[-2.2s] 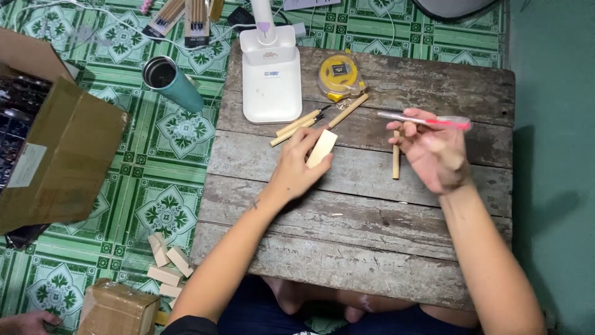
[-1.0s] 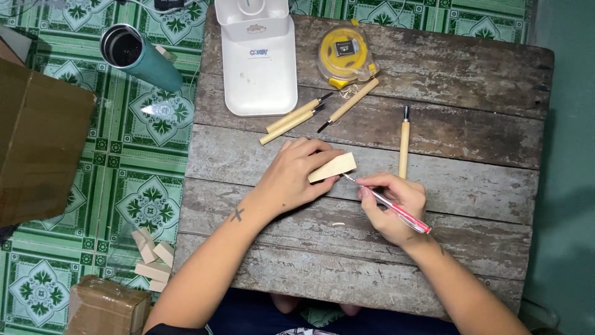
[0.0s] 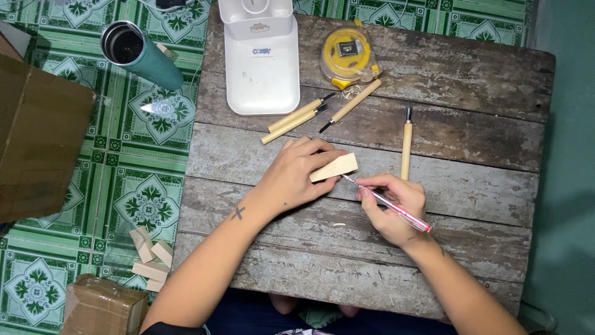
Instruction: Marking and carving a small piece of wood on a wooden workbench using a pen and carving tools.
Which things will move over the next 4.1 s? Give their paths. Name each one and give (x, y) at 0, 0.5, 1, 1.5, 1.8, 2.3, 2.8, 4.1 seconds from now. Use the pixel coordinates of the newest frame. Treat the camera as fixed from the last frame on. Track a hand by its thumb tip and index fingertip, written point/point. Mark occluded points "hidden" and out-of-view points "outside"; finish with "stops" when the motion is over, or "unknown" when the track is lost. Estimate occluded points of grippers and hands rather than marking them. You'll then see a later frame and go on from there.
small wooden block: (335, 167) (335, 168) (335, 167) (335, 168) (334, 179) stops
red and clear pen: (388, 204) (389, 202) (394, 197) (398, 194) (400, 193) (395, 189) stops
left hand: (336, 179)/(345, 156) (335, 178)/(345, 155) (335, 179)/(345, 154) (337, 174)/(339, 160) (338, 195)/(339, 171) stops

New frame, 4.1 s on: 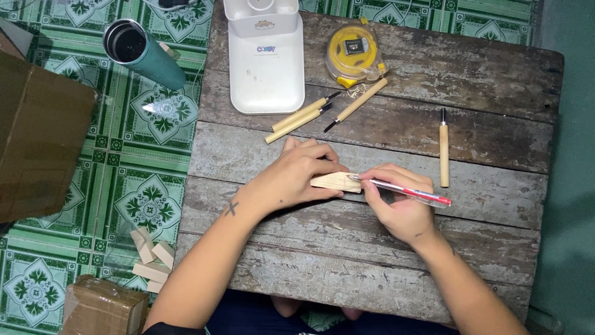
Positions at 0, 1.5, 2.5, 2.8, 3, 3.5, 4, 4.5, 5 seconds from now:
small wooden block: (337, 182) (337, 181) (338, 180) (339, 179) (339, 179) (339, 178) (339, 179) (333, 158) (326, 142)
red and clear pen: (401, 190) (401, 189) (403, 192) (403, 200) (401, 201) (400, 201) (400, 202) (423, 185) (403, 182)
left hand: (340, 198)/(343, 175) (340, 197)/(343, 175) (338, 198)/(343, 174) (340, 197)/(343, 173) (340, 197)/(343, 173) (339, 196)/(343, 173) (339, 196)/(343, 173) (338, 176)/(334, 153) (338, 157)/(323, 124)
right hand: (363, 179)/(364, 182) (363, 179)/(362, 180) (365, 182)/(363, 185) (362, 189)/(361, 189) (361, 189)/(360, 191) (360, 189)/(359, 191) (360, 192)/(359, 193) (392, 161)/(382, 163) (387, 163)/(384, 157)

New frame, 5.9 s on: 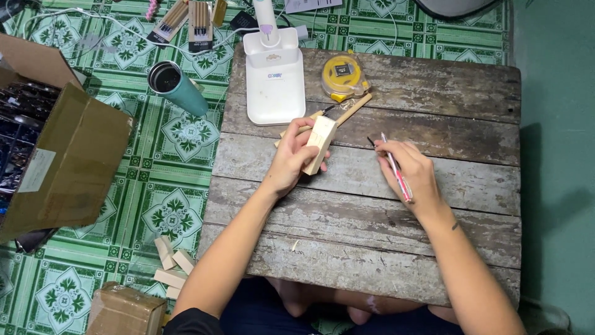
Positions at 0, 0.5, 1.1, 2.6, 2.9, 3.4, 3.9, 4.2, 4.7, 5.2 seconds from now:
small wooden block: (319, 144) (334, 169) (334, 170) stops
red and clear pen: (397, 169) (401, 165) (392, 184) (381, 181) stops
left hand: (317, 148)/(315, 124) (325, 179)/(341, 159) (315, 178)/(320, 157) (332, 187)/(338, 166) stops
right hand: (381, 156)/(375, 151) (385, 154)/(380, 146) (362, 174)/(369, 171) (351, 179)/(351, 179) stops

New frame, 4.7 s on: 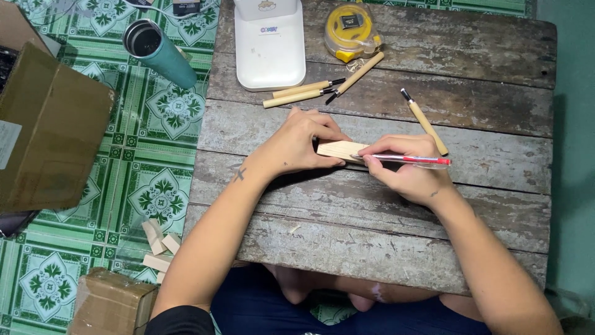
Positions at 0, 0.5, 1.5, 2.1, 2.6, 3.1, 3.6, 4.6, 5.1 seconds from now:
red and clear pen: (402, 159) (401, 160) (402, 156) (402, 154) (402, 152) (402, 154) (402, 149) stops
right hand: (368, 156)/(364, 158) (367, 155)/(364, 159) (369, 152)/(365, 154) (370, 152)/(365, 151) (369, 149)/(364, 148) (368, 153)/(364, 149) (369, 146)/(366, 142) (370, 146)/(366, 141) (372, 140)/(364, 138)

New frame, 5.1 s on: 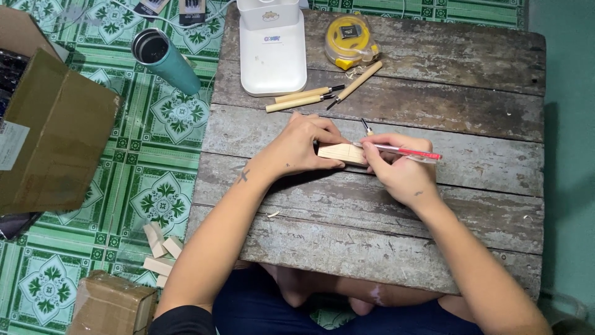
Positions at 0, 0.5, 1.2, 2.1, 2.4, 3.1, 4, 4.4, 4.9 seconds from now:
right hand: (370, 144)/(363, 142) (367, 157)/(363, 154) (367, 157)/(363, 155) (367, 160)/(362, 160) stops

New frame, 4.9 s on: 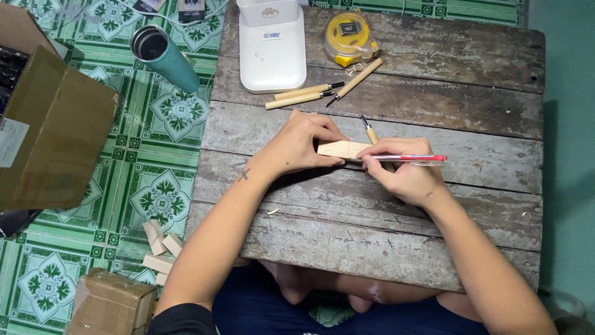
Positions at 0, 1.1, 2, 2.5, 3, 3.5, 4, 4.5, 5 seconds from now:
small wooden block: (342, 150) (348, 132) (337, 123) (303, 108) (311, 113) (346, 141) stops
red and clear pen: (399, 158) (419, 153) (379, 165) (335, 185) (363, 96) (396, 175) stops
wooden-handled carving tool: (373, 136) hidden (347, 177) (315, 162) (330, 80) (324, 66) stops
left hand: (339, 164)/(345, 142) (344, 155)/(338, 128) (343, 132)/(340, 107) (316, 112)/(300, 94) (322, 117)/(312, 95) (343, 153)/(351, 125) (345, 152)/(354, 129) (344, 154)/(354, 133) (343, 155)/(354, 134)
right hand: (368, 157)/(363, 160) (382, 138)/(380, 133) (345, 165)/(368, 157) (323, 182)/(330, 180) (350, 94)/(356, 91) (373, 160)/(365, 153) (366, 160)/(367, 157) (359, 156)/(364, 157) (357, 156)/(362, 158)

